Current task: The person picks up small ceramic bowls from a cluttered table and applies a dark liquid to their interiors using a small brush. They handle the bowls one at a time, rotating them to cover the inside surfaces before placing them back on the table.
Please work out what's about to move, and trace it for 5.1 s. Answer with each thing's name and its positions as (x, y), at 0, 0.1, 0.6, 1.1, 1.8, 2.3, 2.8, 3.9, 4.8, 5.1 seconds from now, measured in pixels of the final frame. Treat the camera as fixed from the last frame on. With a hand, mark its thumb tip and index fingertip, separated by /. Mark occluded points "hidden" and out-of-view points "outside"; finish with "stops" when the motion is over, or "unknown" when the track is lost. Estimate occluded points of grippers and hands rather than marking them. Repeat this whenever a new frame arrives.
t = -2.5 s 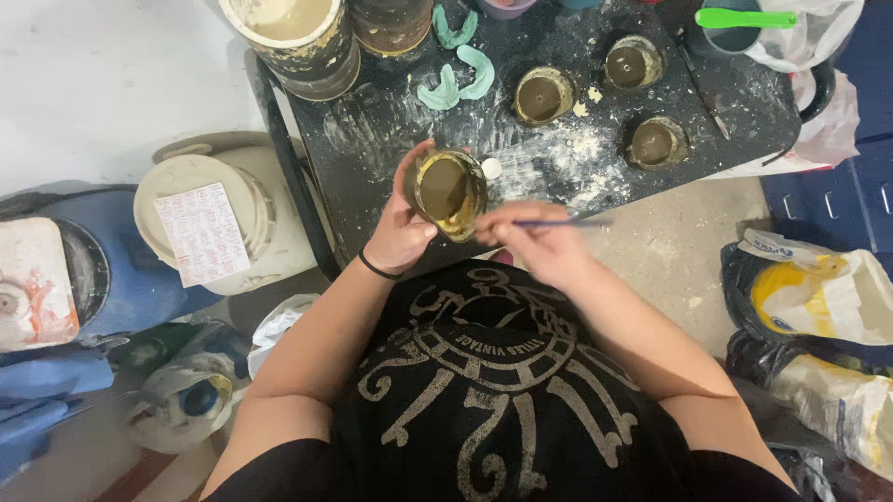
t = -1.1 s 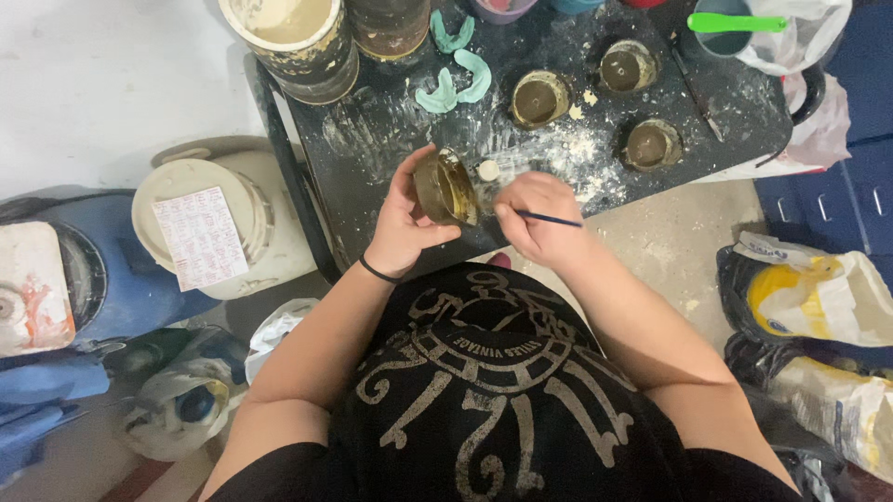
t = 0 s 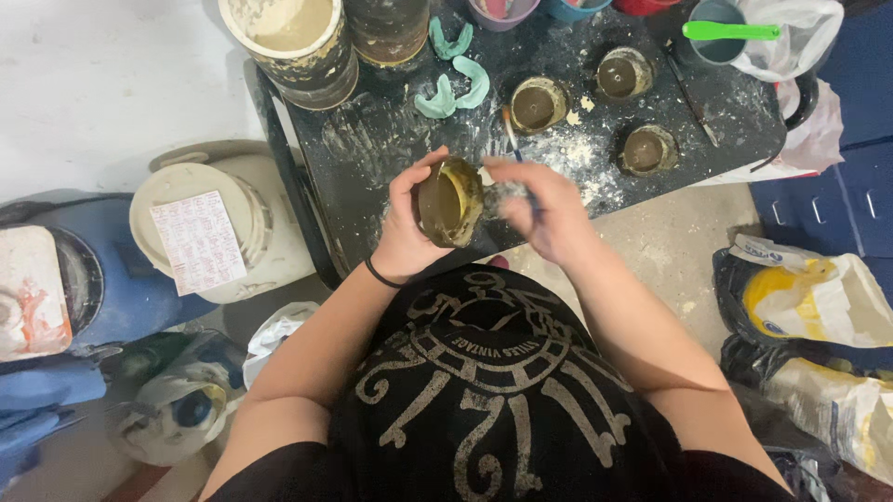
small brown bowl with yellow residue: (448, 202) (456, 207) (448, 242) (441, 187) (459, 198) (456, 198) (451, 192) (454, 199) (439, 206) (444, 203)
small blue paintbrush: (522, 165) (499, 192) (481, 220) (531, 178) (527, 195) (531, 209) (530, 217) (521, 188) (540, 188) (528, 186)
left hand: (480, 234)/(433, 175) (485, 239)/(438, 178) (431, 220)/(456, 208) (424, 211)/(424, 165) (452, 223)/(445, 169) (452, 225)/(440, 162) (449, 229)/(432, 160) (456, 244)/(432, 156) (415, 201)/(433, 178) (421, 192)/(439, 173)
right hand: (502, 209)/(492, 181) (466, 256)/(479, 189) (469, 244)/(462, 230) (512, 178)/(506, 174) (490, 189)/(487, 190) (488, 205)/(485, 208) (497, 208)/(495, 218) (488, 225)/(491, 187) (521, 177)/(511, 166) (506, 180)/(505, 178)

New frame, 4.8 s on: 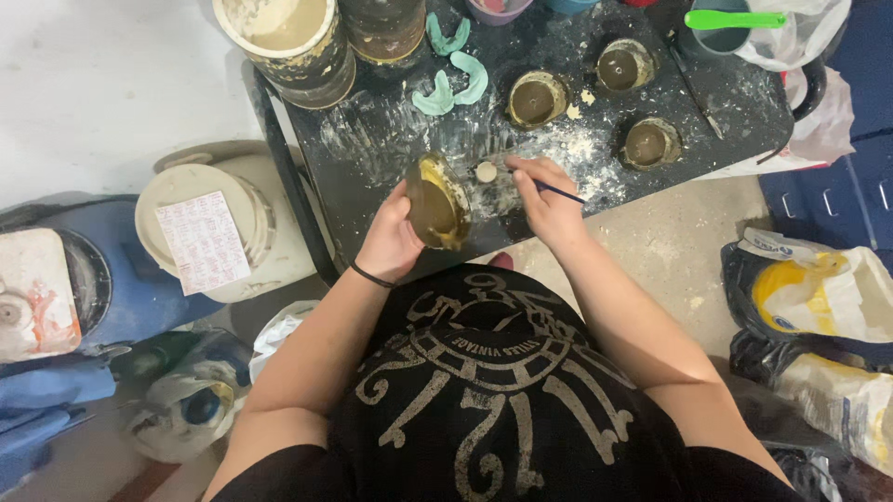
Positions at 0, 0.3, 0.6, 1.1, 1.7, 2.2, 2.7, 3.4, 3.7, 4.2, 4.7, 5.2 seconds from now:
small brown bowl with yellow residue: (437, 204) (441, 201) (444, 202) (454, 209) (456, 215) (454, 218) (454, 218) (460, 233) (515, 236) (564, 161) stops
small brown bowl: (650, 144) (650, 144) (650, 144) (650, 144) (650, 144) (650, 144) (650, 144) (650, 144) (650, 144) (650, 144) (620, 164) (458, 208)
small blue paintbrush: (539, 184) (527, 182) (543, 184) (524, 220) (530, 214) (529, 232) (534, 238) (529, 238) (544, 222) (591, 139) (644, 150) (556, 162)
left hand: (413, 199)/(431, 176) (419, 191)/(437, 171) (422, 190)/(442, 176) (432, 200)/(447, 187) (444, 212)/(453, 180) (448, 230)/(447, 171) (448, 244)/(442, 167) (447, 267)/(442, 187) (508, 268)/(494, 205) (548, 242)/(529, 203) (570, 242)/(551, 204) (404, 207)/(447, 159)
right hand: (520, 174)/(510, 162) (505, 177)/(504, 175) (510, 177)/(499, 176) (491, 214)/(491, 222) (500, 212)/(500, 222) (498, 227)/(494, 231) (502, 231)/(497, 231) (473, 281)/(506, 219) (516, 268)/(531, 219) (581, 193)/(582, 146) (622, 205)/(630, 154) (539, 160)/(525, 151)

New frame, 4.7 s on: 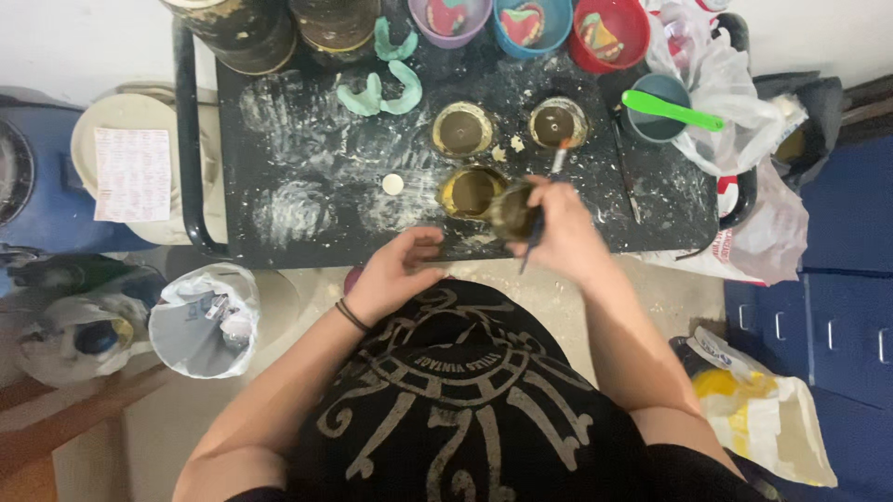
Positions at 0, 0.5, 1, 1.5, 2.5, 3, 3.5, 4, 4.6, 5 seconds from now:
small brown bowl: (518, 212) (330, 204) (307, 199) (326, 204) (346, 219) (346, 221) (347, 229) (309, 211) (343, 224) (350, 226)
small blue paintbrush: (543, 205) (440, 188) (412, 204) (424, 197) (368, 268) (369, 269) (375, 274) (409, 206) (348, 259) (361, 249)
left hand: (442, 273)/(439, 231) (266, 184)/(338, 154) (258, 149)/(339, 177) (281, 169)/(344, 187) (314, 180)/(355, 177) (313, 186)/(355, 178) (319, 191)/(360, 183) (275, 167)/(316, 187) (314, 188)/(347, 196) (328, 189)/(357, 199)
right hand: (512, 253)/(528, 205) (425, 182)/(414, 168) (399, 197)/(394, 192) (408, 193)/(402, 188) (337, 254)/(337, 257) (346, 254)/(349, 258) (356, 256)/(356, 254) (394, 200)/(394, 195) (309, 247)/(308, 247) (326, 248)/(332, 256)

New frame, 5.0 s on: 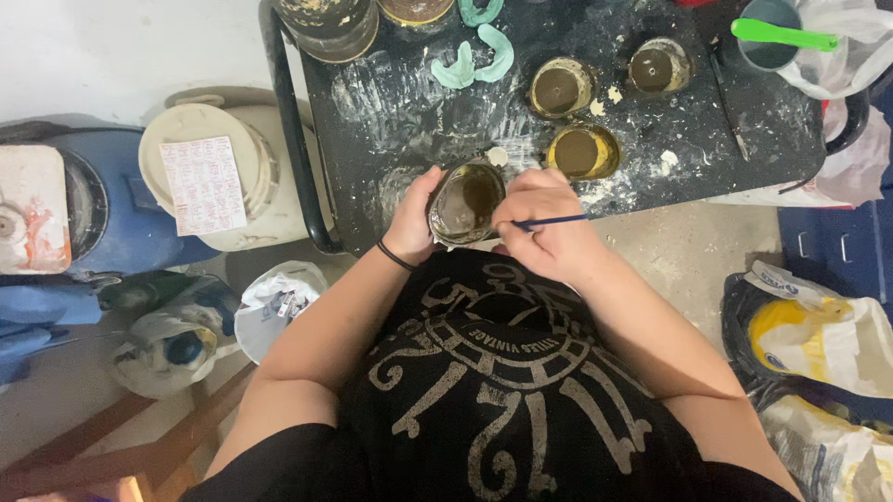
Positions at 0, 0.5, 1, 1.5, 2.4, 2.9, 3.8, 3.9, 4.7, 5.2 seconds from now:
small brown bowl: (465, 204) (468, 201) (470, 197) (470, 193) (456, 171) (470, 173) (479, 187) (485, 188) (483, 218) (447, 173)
small blue paintbrush: (527, 223) (522, 230) (545, 210) (532, 242) (560, 189) (542, 202) (531, 184) (535, 186) (534, 200) (546, 166)
left hand: (440, 169)/(467, 176) (439, 166)/(471, 175) (437, 166)/(465, 171) (439, 166)/(467, 155) (470, 216)/(438, 136) (479, 218)/(446, 129) (494, 229)/(462, 140) (488, 230)/(459, 135) (441, 164)/(517, 201) (416, 170)/(444, 147)
right hand: (494, 226)/(494, 234) (488, 223)/(474, 232) (511, 206)/(499, 204) (506, 222)/(495, 223) (525, 177)/(519, 170) (510, 192)/(515, 202) (485, 234)/(520, 179) (492, 229)/(525, 180) (497, 252)/(517, 202) (529, 161)/(521, 154)

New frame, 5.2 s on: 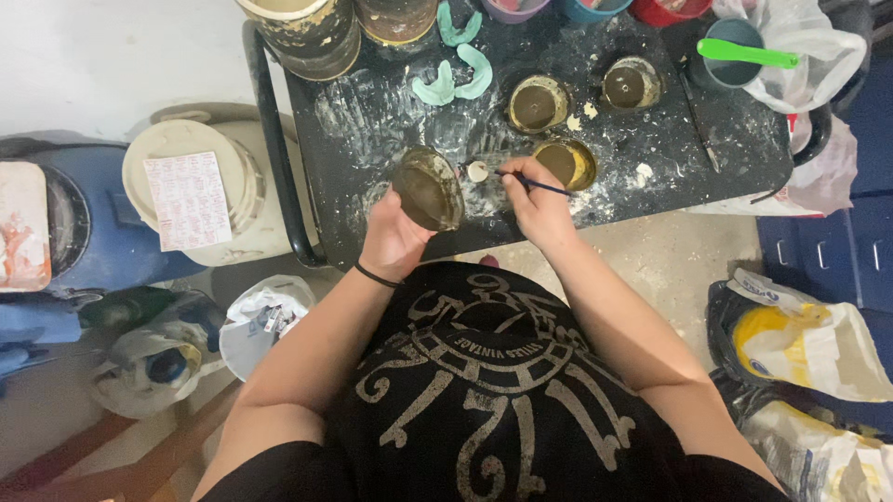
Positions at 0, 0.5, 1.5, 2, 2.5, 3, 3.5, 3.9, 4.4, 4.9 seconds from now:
small brown bowl: (428, 190) (439, 195) (452, 203) (456, 200) (456, 198) (464, 206) (441, 213) (435, 196) (450, 202) (450, 204)
small blue paintbrush: (525, 181) (532, 180) (526, 215) (520, 231) (540, 226) (508, 204) (517, 186) (518, 177) (506, 200) (522, 196)
left hand: (397, 187)/(425, 164) (413, 196)/(426, 169) (446, 217)/(441, 161) (451, 224)/(440, 159) (455, 232)/(436, 159) (457, 247)/(440, 156) (405, 196)/(430, 187) (400, 183)/(422, 170) (416, 188)/(441, 179) (421, 193)/(437, 178)
right hand: (509, 177)/(501, 170) (508, 178)/(504, 174) (496, 207)/(490, 210) (494, 224)/(491, 230) (507, 223)/(500, 227) (453, 259)/(490, 193) (486, 217)/(475, 170) (501, 176)/(496, 177) (477, 195)/(478, 200) (493, 189)/(491, 198)

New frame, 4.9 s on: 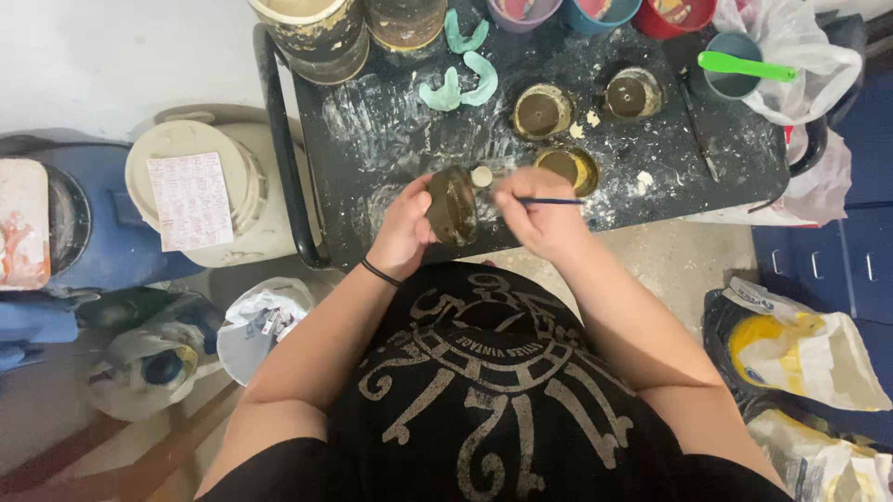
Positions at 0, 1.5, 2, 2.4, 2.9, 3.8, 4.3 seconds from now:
small brown bowl: (453, 206) (467, 194) (552, 222) (652, 171) (664, 169) stops
small brown bowl: (543, 112) (543, 112) (543, 112) (543, 112) (531, 120) (415, 196) (426, 206)
small blue paintbrush: (527, 199) (580, 241) (581, 213) (674, 161) (538, 97) (546, 187) (505, 207)
left hand: (426, 195)/(442, 181) (470, 227)/(454, 151) (563, 268)/(542, 175) (538, 244)/(530, 189) (501, 264)/(493, 222) (373, 181)/(428, 158) (381, 178)/(439, 188)
right hand: (500, 192)/(496, 201) (540, 226)/(531, 230) (539, 257)/(577, 204) (635, 202)/(664, 158) (520, 155)/(534, 101) (527, 177)/(521, 158) (490, 195)/(488, 192)

